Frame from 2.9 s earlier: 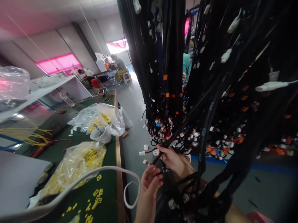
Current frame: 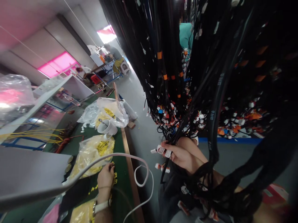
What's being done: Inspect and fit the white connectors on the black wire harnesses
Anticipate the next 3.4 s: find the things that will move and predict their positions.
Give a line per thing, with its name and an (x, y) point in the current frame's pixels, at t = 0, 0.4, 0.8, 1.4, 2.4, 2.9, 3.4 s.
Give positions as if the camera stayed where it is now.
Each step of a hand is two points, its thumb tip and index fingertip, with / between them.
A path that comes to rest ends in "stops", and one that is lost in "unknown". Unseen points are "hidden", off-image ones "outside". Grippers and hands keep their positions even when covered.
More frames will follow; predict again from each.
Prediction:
square yellow connector insert: hidden hidden (115, 169) (115, 178) (179, 169) (165, 148) (162, 150)
left hand: (112, 166)/(113, 165) (114, 166)/(114, 164) (115, 178)/(115, 171) (114, 179)/(113, 179) (178, 174)/(180, 167) (165, 152)/(165, 150) (163, 150)/(160, 151)

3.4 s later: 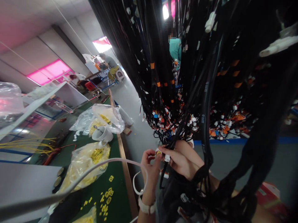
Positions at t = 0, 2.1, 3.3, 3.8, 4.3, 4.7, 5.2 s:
black wire harness with white connectors: (168, 153) (163, 153) (162, 156) (164, 153) (163, 153) (163, 155) (165, 154)
square yellow connector insert: (158, 153) (155, 154) (154, 157) (154, 153) stops
left hand: (159, 154)/(157, 154) (155, 153)/(152, 152) (155, 155)/(157, 152) (157, 176)/(148, 158) (106, 209)/(108, 206) (98, 195)/(100, 192) (99, 194)/(102, 196)

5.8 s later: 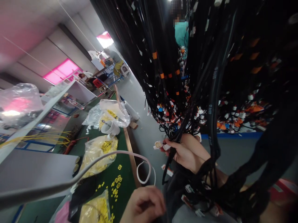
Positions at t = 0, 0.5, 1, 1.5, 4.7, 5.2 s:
black wire harness with white connectors: (170, 145) (169, 146) (166, 146) (167, 148) (176, 147) (175, 148)
small yellow connector insert: (135, 168) (163, 151) (161, 151) (161, 153) hidden hidden
left hand: (163, 207)/(163, 219) (163, 153)/(163, 152) (160, 153)/(160, 152) (161, 154)/(159, 153) (153, 147)/(165, 147) (159, 147)/(166, 149)
right hand: (165, 141)/(165, 141) (164, 144)/(163, 141) (161, 144)/(161, 141) (161, 148)/(161, 142) unknown

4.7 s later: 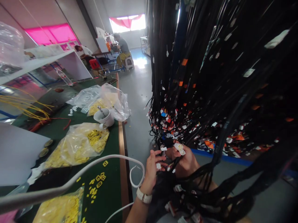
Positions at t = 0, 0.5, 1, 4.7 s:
left hand: (153, 150)/(162, 152) (159, 152)/(163, 155) (168, 157)/(167, 159) (168, 164)/(164, 162)

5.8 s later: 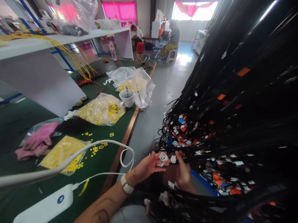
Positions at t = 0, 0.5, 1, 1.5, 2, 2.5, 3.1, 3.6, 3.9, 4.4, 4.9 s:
black wire harness with white connectors: (173, 158) (172, 155) (169, 155) (169, 157) (171, 152) (169, 152) (167, 154) (171, 160) (171, 161) stops
left hand: (154, 151)/(167, 155) (155, 149)/(165, 150) (166, 158)/(164, 152) (168, 157)/(164, 152) (169, 154)/(169, 150) (165, 155)/(167, 154) (162, 158)/(166, 153) (165, 167)/(165, 157) (163, 165)/(164, 157) (166, 167)/(172, 156) outside/(161, 204)

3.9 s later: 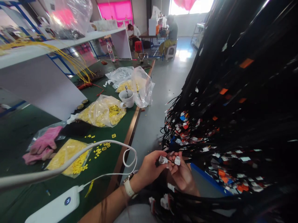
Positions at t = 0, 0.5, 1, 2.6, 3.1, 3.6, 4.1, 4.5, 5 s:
small yellow connector insert: hidden hidden hidden hidden (104, 148) (165, 201) (168, 159) stops
left hand: (166, 164)/(166, 156) (169, 166)/(175, 155) outside/(165, 204) (97, 144)/(98, 147) (103, 147)/(100, 151) (169, 202)/(166, 200) (170, 159)/(169, 161) stops
right hand: (178, 152)/(176, 154) (175, 154)/(171, 155) (177, 154)/(175, 156) (177, 156)/(176, 158) (177, 155)/(175, 157) (175, 157)/(176, 153) (174, 160)/(175, 155) stops

